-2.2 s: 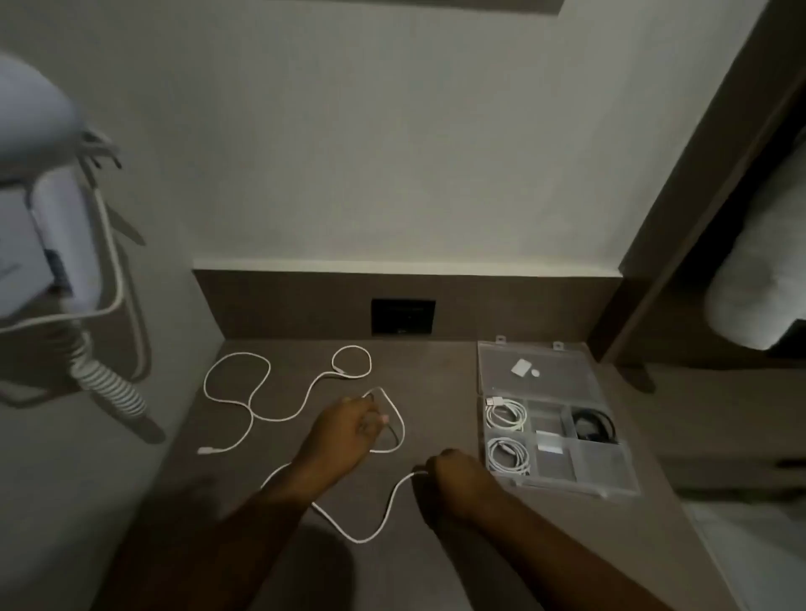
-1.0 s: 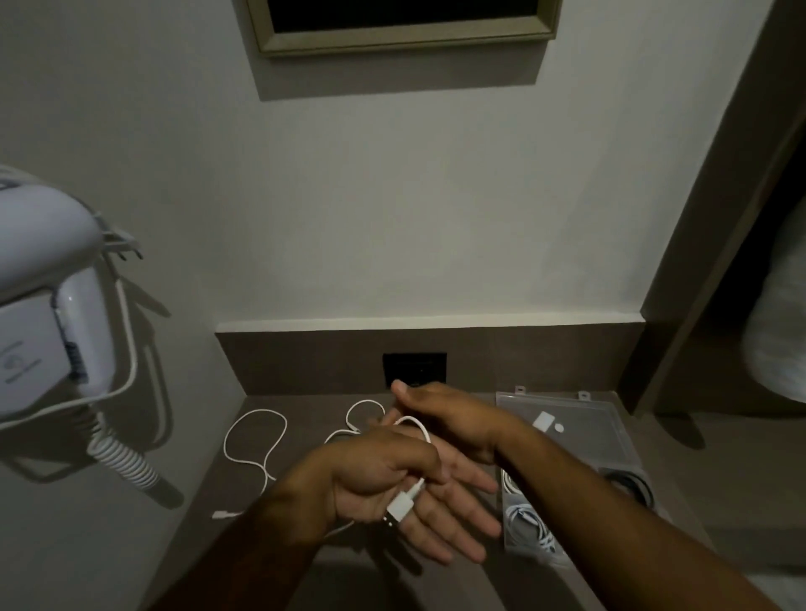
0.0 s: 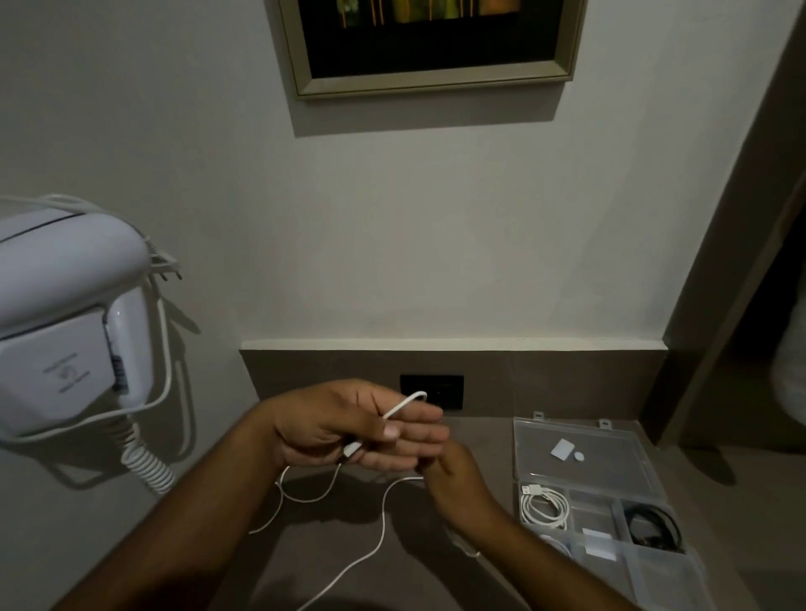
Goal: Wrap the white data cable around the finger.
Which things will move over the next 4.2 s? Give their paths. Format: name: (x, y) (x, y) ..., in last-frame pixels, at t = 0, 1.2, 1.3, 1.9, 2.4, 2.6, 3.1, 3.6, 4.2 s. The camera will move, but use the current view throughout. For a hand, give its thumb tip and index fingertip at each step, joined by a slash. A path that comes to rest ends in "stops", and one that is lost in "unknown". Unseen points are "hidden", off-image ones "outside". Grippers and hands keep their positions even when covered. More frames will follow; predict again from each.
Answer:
white data cable: (397, 481) (372, 416) (369, 417) (381, 393) (369, 383) (381, 403) (348, 361) (361, 342) (382, 395)
left hand: (400, 435)/(441, 414) (372, 333)/(408, 350) (352, 315)/(404, 351) (308, 305)/(440, 380) (335, 313)/(418, 377) (350, 318)/(442, 409) (328, 315)/(394, 346) (273, 271)/(421, 320) (362, 312)/(432, 418)
right hand: (418, 446)/(399, 454) (368, 439)/(365, 461) (367, 442)/(373, 465) (403, 361)/(392, 363) (384, 382)/(387, 394) (389, 357)/(389, 353) (389, 385)/(393, 395) (376, 396)/(377, 426) (389, 388)/(376, 336)

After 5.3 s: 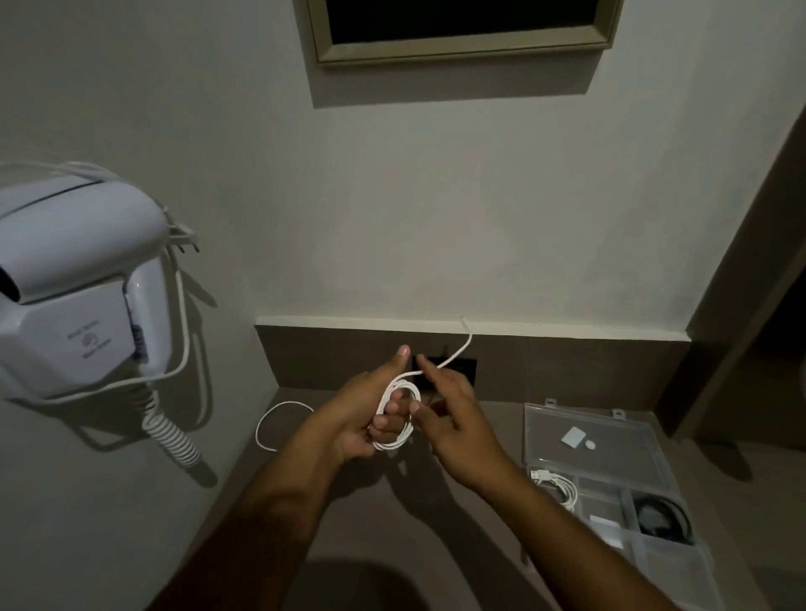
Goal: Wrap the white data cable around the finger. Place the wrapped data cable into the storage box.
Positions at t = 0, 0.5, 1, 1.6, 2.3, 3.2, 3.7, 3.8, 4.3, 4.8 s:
white data cable: (397, 409) (403, 342) (414, 356) (391, 319) (410, 381) (419, 374) (442, 365) (443, 364) (450, 378) (502, 429)
left hand: (410, 349)/(396, 399) (401, 316)/(415, 317) (417, 337)/(427, 343) (392, 310)/(393, 322) (420, 367)/(415, 375) (425, 363)/(425, 370) (447, 345)/(448, 352) (448, 346)/(448, 351) (444, 350)/(447, 356) (494, 408)/(488, 413)
right hand: (414, 400)/(414, 358) (397, 396)/(393, 413) (448, 348)/(468, 277) (381, 386)/(378, 409) (431, 352)/(414, 339) (430, 361)/(425, 365) (456, 351)/(445, 353) (459, 352)/(448, 357) (454, 382)/(446, 351) (521, 408)/(516, 404)

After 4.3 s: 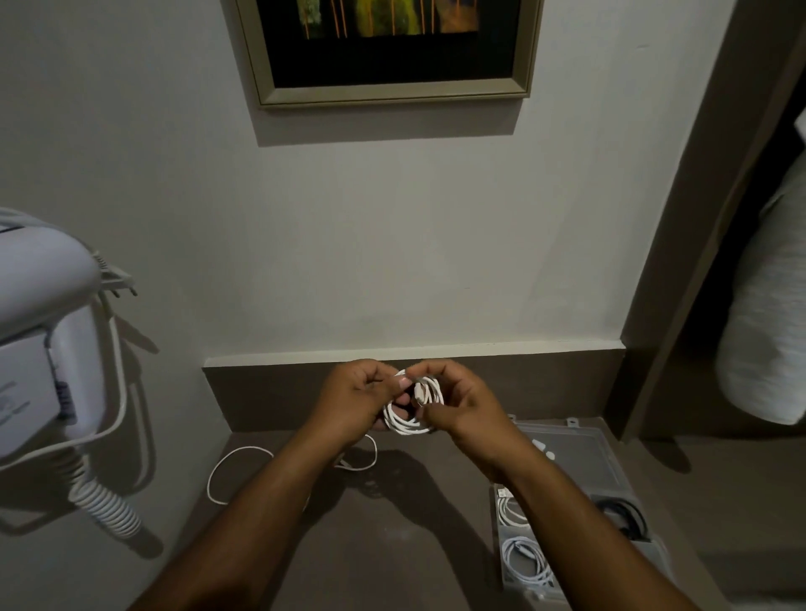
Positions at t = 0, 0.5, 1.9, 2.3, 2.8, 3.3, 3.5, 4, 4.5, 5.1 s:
white data cable: (412, 406) (466, 451) (570, 512) (574, 514) (571, 513) stops
left hand: (404, 377)/(407, 384) (457, 430)/(452, 436) (565, 504)/(564, 499) (552, 499)/(547, 498) (545, 497)/(545, 498) (562, 517)/(548, 497) (560, 503)/(544, 498) (541, 539)/(543, 538) (550, 507)/(547, 503) (543, 500)/(546, 500)
right hand: (416, 409)/(406, 378) (482, 428)/(478, 425) (585, 502)/(589, 518) (598, 520)/(586, 510) (595, 503)/(580, 488) (589, 512)/(585, 508) (594, 509)/(592, 514) (585, 521)/(587, 519) (585, 522)/(584, 524) (575, 512)/(573, 518)

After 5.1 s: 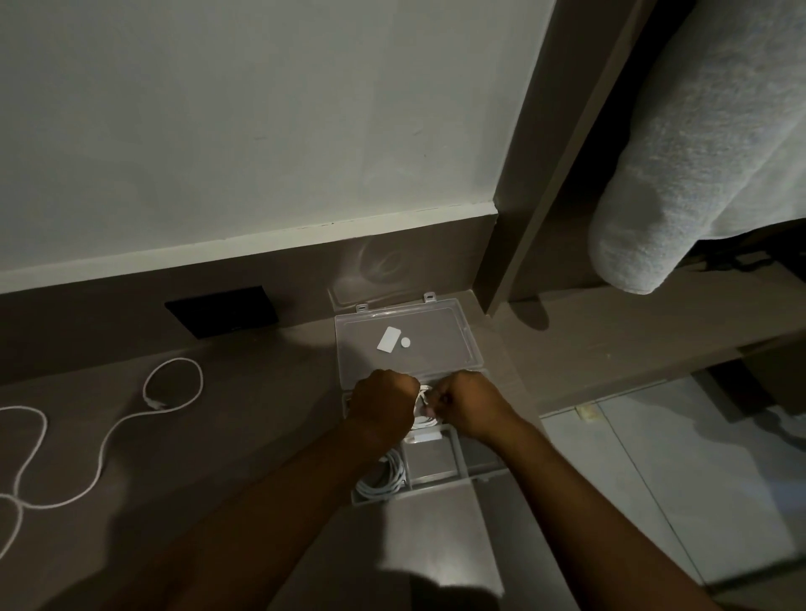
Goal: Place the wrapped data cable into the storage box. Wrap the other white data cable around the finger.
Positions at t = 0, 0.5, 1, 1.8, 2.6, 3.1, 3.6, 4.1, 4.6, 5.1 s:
white data cable: (66, 501) (66, 501) (66, 501) (66, 501) (128, 488) (150, 490) (114, 449) (70, 407) (42, 428) (18, 366)
left hand: (399, 401)/(403, 398) (415, 414)/(399, 411) (409, 414)/(401, 395) (124, 444)/(133, 444) (154, 381)/(166, 377) (65, 308)/(95, 294) outside/(28, 344) outside/(3, 342) outside outside
right hand: (431, 408)/(429, 413) (437, 414)/(431, 410) (434, 402)/(430, 397) (278, 394)/(278, 402) (186, 377)/(196, 378) (100, 416)/(107, 448) outside outside outside outside/(17, 324)

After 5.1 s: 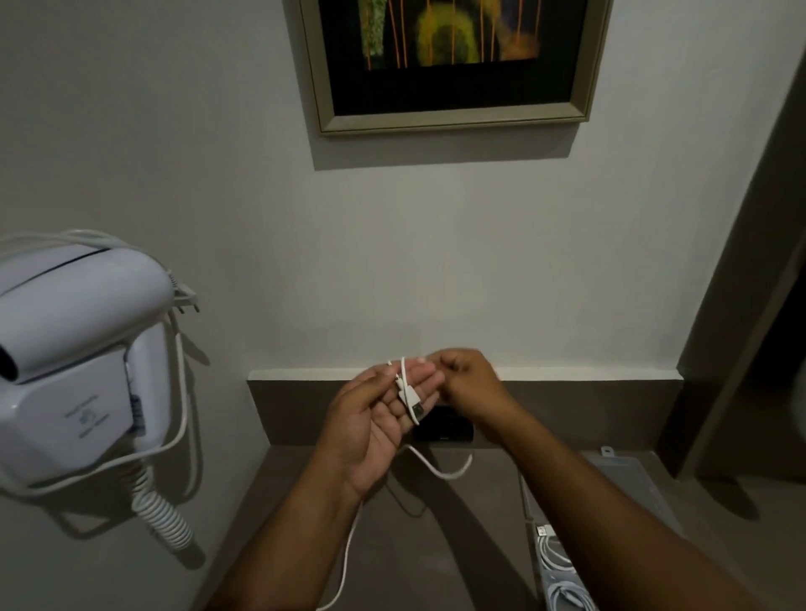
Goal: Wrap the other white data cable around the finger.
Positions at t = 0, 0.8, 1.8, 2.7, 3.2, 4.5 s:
white data cable: (411, 409) (404, 392) (413, 412) (392, 355) (429, 379) (444, 419)
left hand: (396, 368)/(419, 364) (362, 339)/(428, 366) (370, 342)/(436, 385) (343, 318)/(399, 321) (392, 337)/(450, 352) (456, 409)/(460, 398)
right hand: (420, 365)/(421, 387) (411, 336)/(418, 340) (419, 399)/(434, 390) (362, 438)/(378, 473) (446, 342)/(438, 350) (452, 381)/(450, 386)

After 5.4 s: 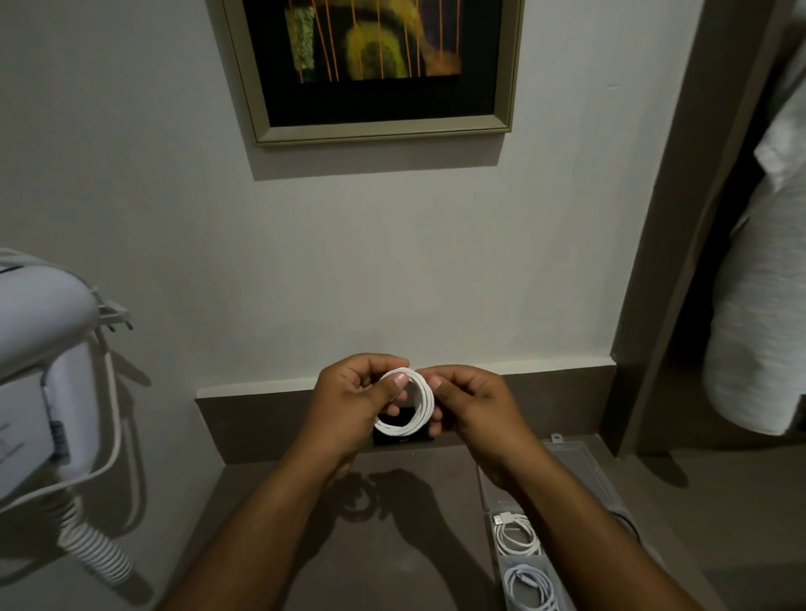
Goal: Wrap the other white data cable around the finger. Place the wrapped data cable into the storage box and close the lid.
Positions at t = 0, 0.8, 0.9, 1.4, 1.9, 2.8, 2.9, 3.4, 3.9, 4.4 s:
white data cable: (403, 402) (459, 449) (493, 479) (594, 577) (587, 591) stops
clear plastic storage box lid: (573, 472) (573, 472) (573, 472) (573, 472) (573, 472) (573, 472) (573, 472) (613, 411) (623, 520) (609, 543)
left hand: (401, 375)/(409, 366) (463, 429)/(472, 424) (493, 461)/(498, 455) (590, 566)/(588, 555) (567, 558)/(569, 561) (516, 506)/(513, 505) (496, 484)/(484, 479) (473, 429)/(492, 438) (561, 586)/(542, 536) outside/(536, 588)
right hand: (429, 375)/(406, 379) (479, 445)/(465, 424) (512, 472)/(496, 453) (611, 569)/(610, 566) (600, 566)/(592, 571) (628, 510)/(621, 509) (626, 486)/(630, 480) (648, 430)/(613, 453) (633, 608)/(627, 569) outside/(642, 610)

